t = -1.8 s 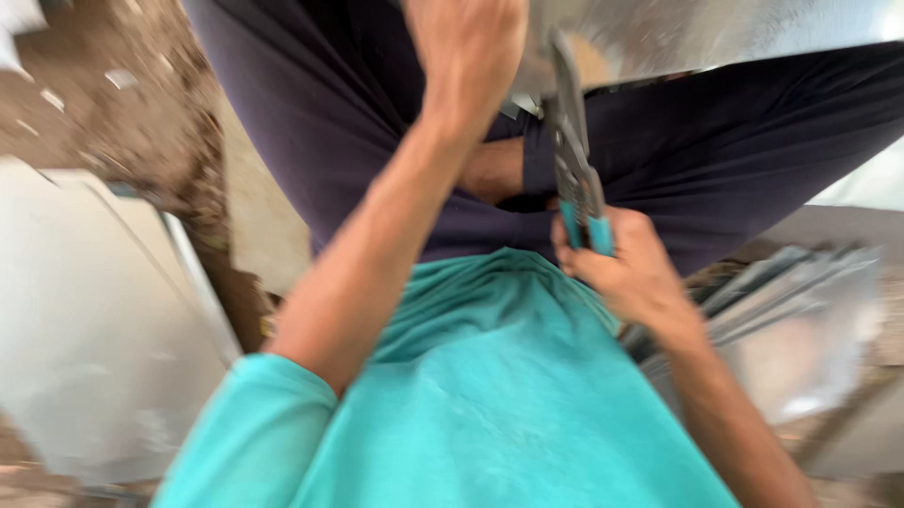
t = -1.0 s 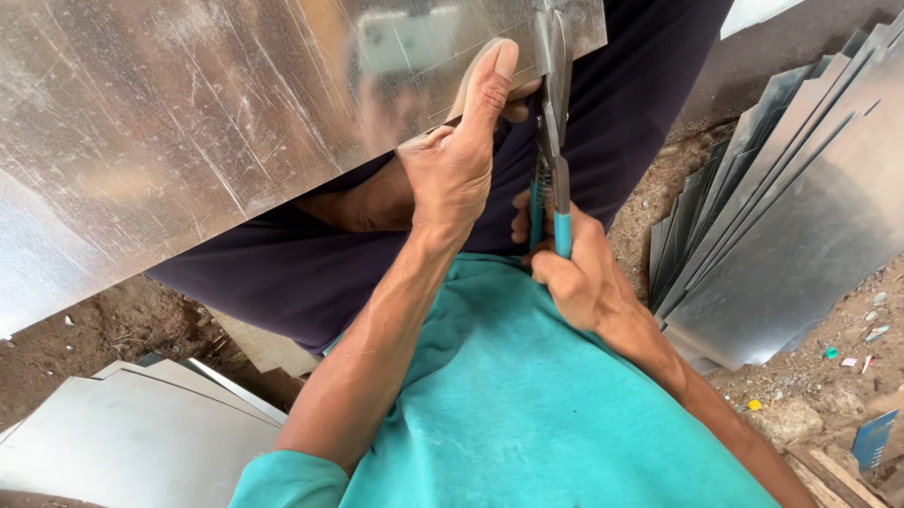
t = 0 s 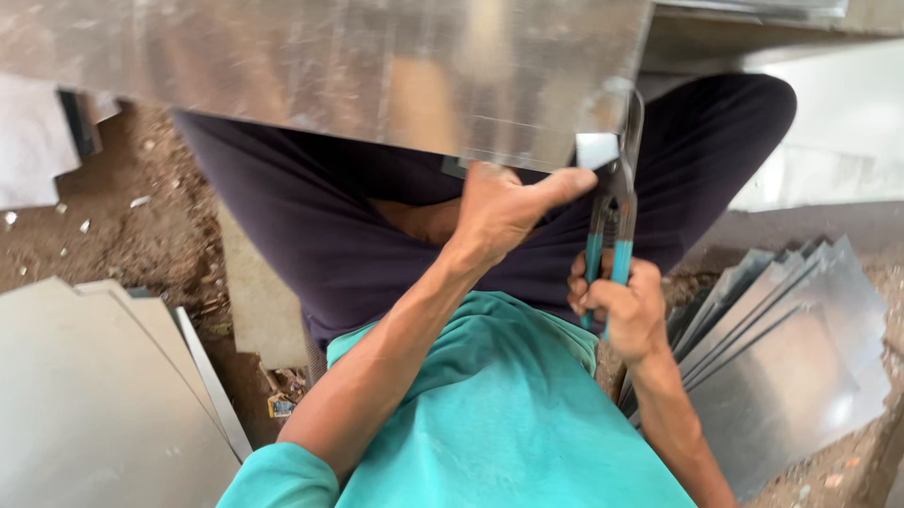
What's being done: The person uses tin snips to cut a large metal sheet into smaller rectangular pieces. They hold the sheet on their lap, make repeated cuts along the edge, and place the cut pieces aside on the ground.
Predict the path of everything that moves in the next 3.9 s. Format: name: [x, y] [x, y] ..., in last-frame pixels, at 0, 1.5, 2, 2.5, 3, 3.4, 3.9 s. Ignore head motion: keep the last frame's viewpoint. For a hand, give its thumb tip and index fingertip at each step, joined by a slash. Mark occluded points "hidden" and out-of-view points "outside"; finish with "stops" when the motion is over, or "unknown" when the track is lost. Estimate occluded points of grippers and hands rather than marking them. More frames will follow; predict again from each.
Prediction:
tin snips with teal handles: [617, 205] [537, 221] [522, 219] [481, 193] [495, 188] [521, 214] [589, 199]
large shiny metal sheet: [367, 63] outside hidden hidden hidden hidden hidden
large shiny metal sheet: hidden outside [509, 20] [465, 51] [440, 75] [426, 102] [399, 99]
left hand: [579, 182]/[564, 155] [337, 11]/outside [369, 142]/[376, 137] [374, 156]/[384, 145] [362, 129]/[370, 144] [345, 100]/[374, 142] [563, 135]/[561, 117]
right hand: [594, 297]/[578, 282] [542, 300]/[523, 289] [544, 309]/[522, 294] [516, 302]/[477, 245] [525, 271]/[505, 266] [560, 297]/[519, 263] [562, 294]/[548, 242]

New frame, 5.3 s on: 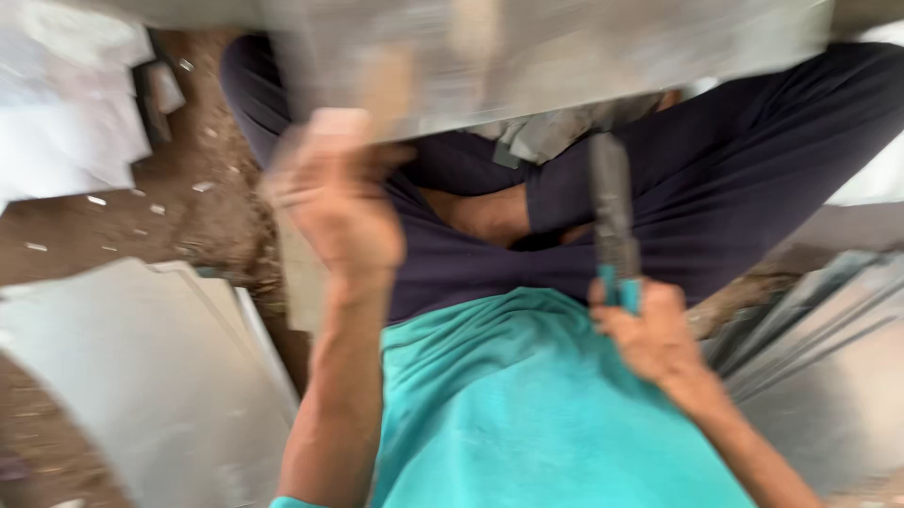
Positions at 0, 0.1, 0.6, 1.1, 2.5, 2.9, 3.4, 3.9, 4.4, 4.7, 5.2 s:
tin snips with teal handles: [614, 233] [575, 226] [536, 197] [542, 198] [671, 230] [646, 246] [575, 225] [520, 198] [538, 208] [621, 239] [681, 205]
large shiny metal sheet: [544, 54] [610, 41] [585, 54] [593, 62] [466, 44] [418, 52] [599, 39] [544, 60] [581, 84] [481, 86] [499, 81]
left hand: [337, 116]/[351, 119] [426, 137]/[436, 138] [465, 139]/[468, 133] [441, 48]/[438, 108] [679, 107]/[650, 95] [367, 135]/[363, 114] [431, 154]/[439, 147] [428, 167]/[436, 156] [416, 87]/[421, 129] [499, 90]/[520, 135] [670, 133]/[664, 115]
right hand: [601, 309]/[591, 301] [578, 324]/[559, 298] [542, 307]/[518, 248] [553, 284]/[545, 283] [683, 303]/[679, 291] [659, 308]/[656, 299] [587, 327]/[559, 293] [544, 307]/[509, 254] [554, 291]/[548, 291] [629, 325]/[601, 285] [643, 295]/[628, 242]

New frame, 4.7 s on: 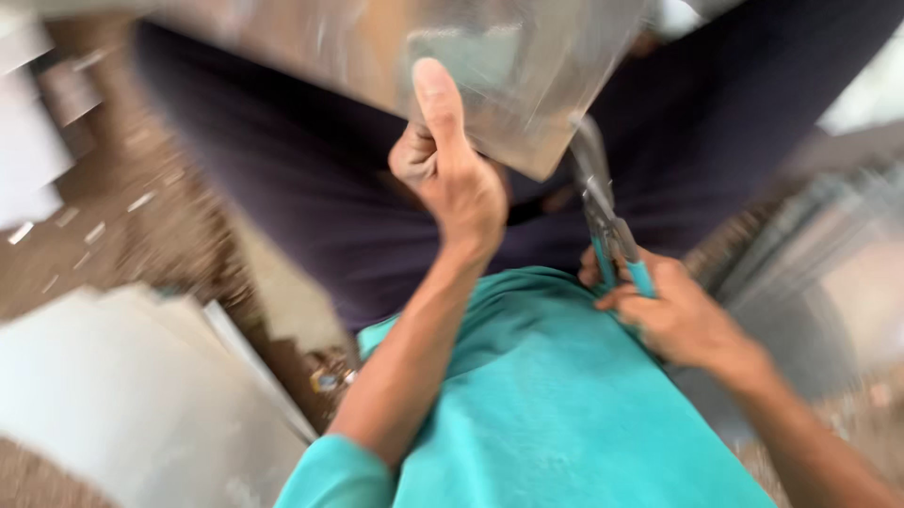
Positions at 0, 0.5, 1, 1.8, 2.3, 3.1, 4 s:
tin snips with teal handles: [603, 214] [665, 172] [657, 168] [600, 204] [544, 183] [547, 168] [673, 166]
large shiny metal sheet: [431, 59] [542, 28] [531, 27] [381, 45] [539, 34] [537, 38] [513, 13]
left hand: [451, 63]/[482, 114] [649, 96]/[642, 74] [642, 96]/[641, 77] [221, 85]/[268, 81] [424, 105]/[429, 94] outside/[411, 23] [647, 107]/[641, 85]
right hand: [615, 306]/[584, 264] [629, 274]/[610, 217] [623, 260]/[605, 240] [610, 281]/[600, 278] [558, 297]/[523, 242] [571, 264]/[547, 251] [640, 258]/[623, 229]

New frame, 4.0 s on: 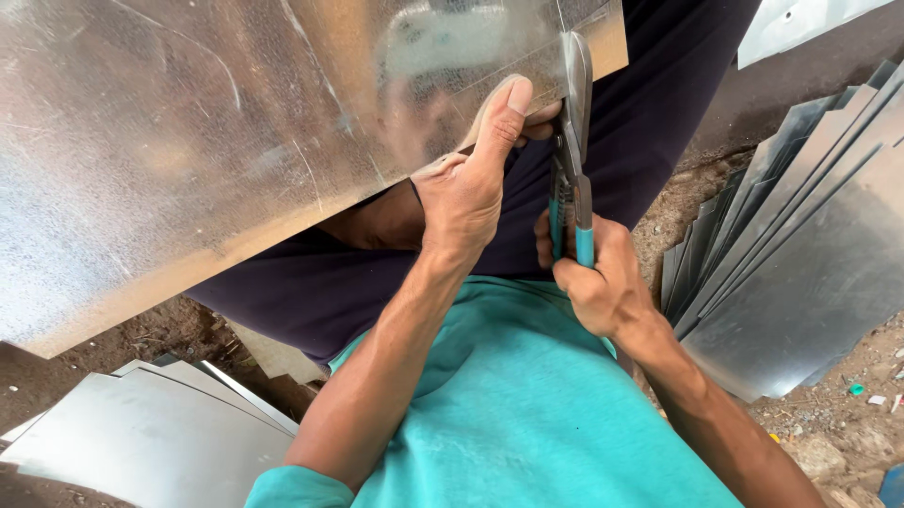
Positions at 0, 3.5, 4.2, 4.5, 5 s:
tin snips with teal handles: [572, 158] [465, 222] [426, 221] [343, 211] [354, 198]
large shiny metal sheet: [268, 120] outside outside hidden hidden
large shiny metal sheet: hidden outside [175, 21] [158, 87] [166, 106]
left hand: [515, 114]/[510, 87] [27, 106]/outside [185, 232]/[196, 206] [182, 225]/[195, 209] [181, 224]/[196, 213]
right hand: [563, 265]/[542, 235] [499, 299]/[483, 293] [474, 305]/[452, 285] [402, 328]/[366, 267] [408, 288]/[396, 285]

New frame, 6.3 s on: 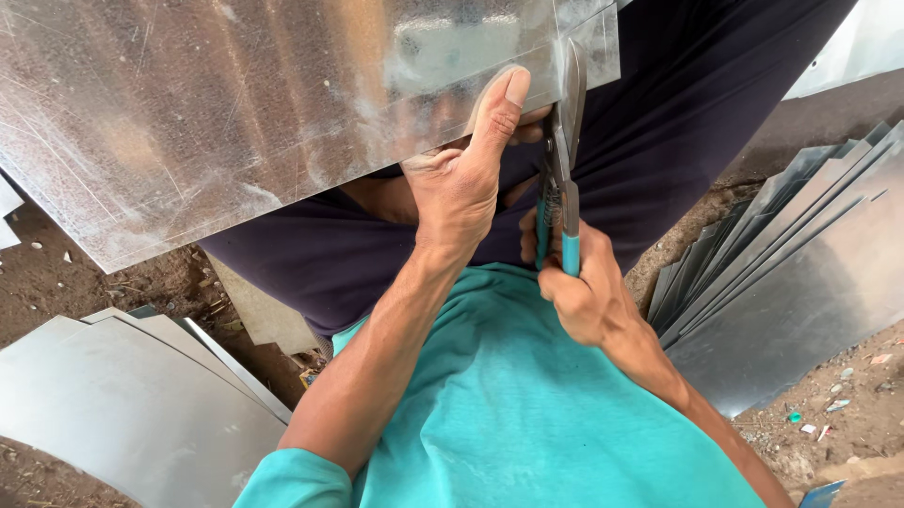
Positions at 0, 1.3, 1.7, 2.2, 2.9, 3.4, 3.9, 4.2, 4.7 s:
tin snips with teal handles: [561, 162] [446, 203] [439, 180] [467, 197] [598, 161] [585, 168] [565, 199] [530, 204] [402, 186]
large shiny metal sheet: [282, 99] [400, 26] [377, 46] [400, 57] [322, 72] [304, 78] [250, 87] [340, 27] [337, 43]
left hand: [518, 102]/[514, 75] [305, 180]/[310, 161] [304, 176]/[312, 159] [219, 97]/[257, 104] [559, 98]/[548, 73] [527, 74]/[522, 68] [201, 175]/[232, 130] [10, 210]/[37, 154] [255, 178]/[271, 155]
right hand: [551, 277]/[532, 241] [491, 315]/[457, 263] [479, 287]/[452, 246] [526, 289]/[500, 269] [567, 284]/[549, 213] [592, 249]/[587, 238] [578, 272]/[574, 266] [550, 288]/[539, 284] [446, 311]/[410, 247]

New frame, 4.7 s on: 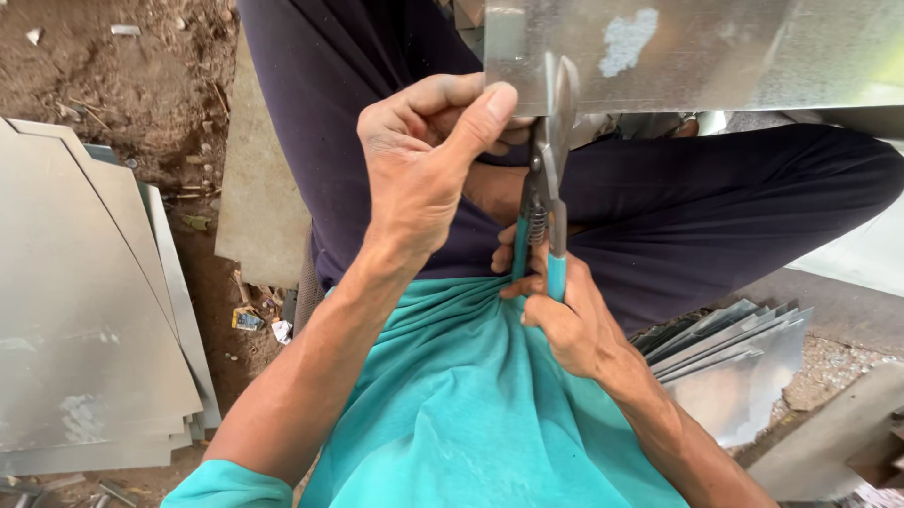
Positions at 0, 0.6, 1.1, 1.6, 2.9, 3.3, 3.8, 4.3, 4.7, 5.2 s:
tin snips with teal handles: [545, 183] [560, 189] [643, 264] [652, 241] [557, 217] [562, 193] [577, 233] [666, 251] [669, 246] [618, 273]
large shiny metal sheet: [692, 54] [695, 69] [557, 41] [556, 60] [690, 113] [684, 104] [671, 112] [594, 54] [586, 60] outside
left hand: [495, 104]/[504, 92] outside/[506, 57] [684, 164]/[677, 156] [677, 174]/[668, 154] [534, 127]/[534, 117] [530, 129]/[532, 121] [575, 43]/[560, 77] [714, 185]/[707, 165] [712, 189]/[708, 171] [716, 186]/[700, 159]
right hand: [534, 310]/[504, 238] [549, 290]/[540, 288] [601, 338]/[590, 283] [608, 318]/[598, 284] [549, 330]/[523, 268] [554, 300]/[532, 257] [582, 317]/[561, 290] [612, 322]/[609, 263] [616, 310]/[606, 290] [596, 339]/[592, 327]

